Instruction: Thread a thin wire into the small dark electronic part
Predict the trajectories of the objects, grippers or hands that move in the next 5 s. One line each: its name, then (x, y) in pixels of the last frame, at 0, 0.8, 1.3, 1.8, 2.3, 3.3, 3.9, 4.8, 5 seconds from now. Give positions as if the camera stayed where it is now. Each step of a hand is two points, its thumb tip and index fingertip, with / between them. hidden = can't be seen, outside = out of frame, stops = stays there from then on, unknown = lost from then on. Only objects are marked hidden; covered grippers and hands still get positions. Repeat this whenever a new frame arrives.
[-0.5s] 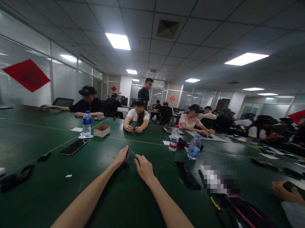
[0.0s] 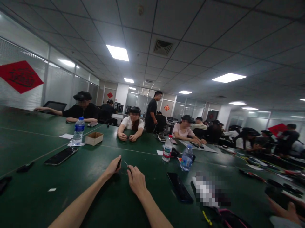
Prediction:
thin metal wire tool with dark grip: (128, 166) (125, 171) (126, 172) (126, 170) (128, 168) (125, 171) (125, 170) (132, 167) (131, 168)
right hand: (129, 170)/(128, 166) (127, 174)/(126, 172) (127, 173)/(127, 174) (127, 172)/(128, 175) (130, 171)/(130, 172) (127, 173)/(127, 175) (127, 172)/(128, 175) (134, 170)/(135, 172) (133, 171)/(133, 173)

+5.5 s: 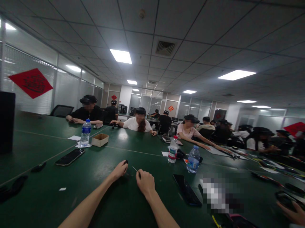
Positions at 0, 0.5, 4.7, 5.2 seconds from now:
small dark electronic part: (126, 163) (125, 167) hidden (126, 170)
thin metal wire tool with dark grip: (136, 170) (136, 173) (131, 174) (133, 173)

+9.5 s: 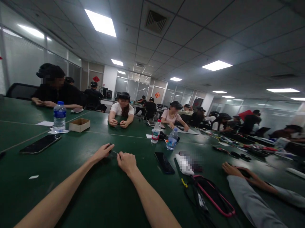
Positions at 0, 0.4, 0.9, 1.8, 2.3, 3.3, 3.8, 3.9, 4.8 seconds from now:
small dark electronic part: (109, 150) (108, 149) (109, 152) (109, 151) (109, 149) (121, 152) stops
right hand: (120, 155)/(121, 156) (118, 156)/(120, 158) (117, 156)/(119, 158) (117, 155)/(119, 157) (117, 154)/(119, 156) (119, 154)/(120, 150) stops

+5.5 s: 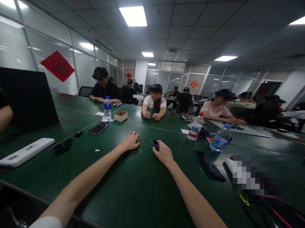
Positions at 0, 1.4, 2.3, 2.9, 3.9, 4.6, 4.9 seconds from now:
black smartphone in a case: (99, 128) (106, 119) stops
left hand: (140, 142)/(140, 137) (103, 124)/(101, 115) (104, 122)/(96, 116) (105, 123)/(100, 118) (106, 124)/(103, 120) (106, 125)/(101, 121) (106, 125)/(101, 123)

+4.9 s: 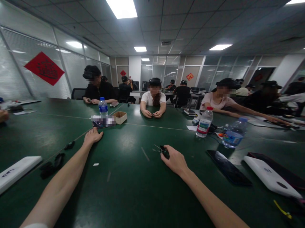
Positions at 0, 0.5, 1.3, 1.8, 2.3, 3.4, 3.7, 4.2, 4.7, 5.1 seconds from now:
small dark electronic part: (164, 151) (167, 153) (162, 154) (163, 154) (164, 154) (159, 150) (154, 154) (147, 149) (158, 155) (158, 156)
thin metal wire tool with dark grip: (160, 148) (160, 151) (157, 153) (157, 152) (158, 153) (158, 154) (156, 158) (155, 153) (157, 157) (157, 159)
left hand: (103, 131)/(97, 129) (103, 131)/(98, 131) (103, 131)/(97, 127) (104, 130)/(98, 126) (104, 130)/(98, 126) (156, 153)/(158, 151) (156, 158)/(157, 156) (148, 146)/(152, 145) (154, 152)/(154, 151) (154, 157)/(157, 154)
right hand: (162, 153)/(162, 148) (166, 154)/(165, 147) (161, 157)/(161, 150) (161, 156)/(161, 150) (163, 157)/(162, 150) (159, 156)/(160, 154) (155, 162)/(157, 158) (157, 156)/(158, 154) (154, 162)/(157, 149) (153, 164)/(156, 150)

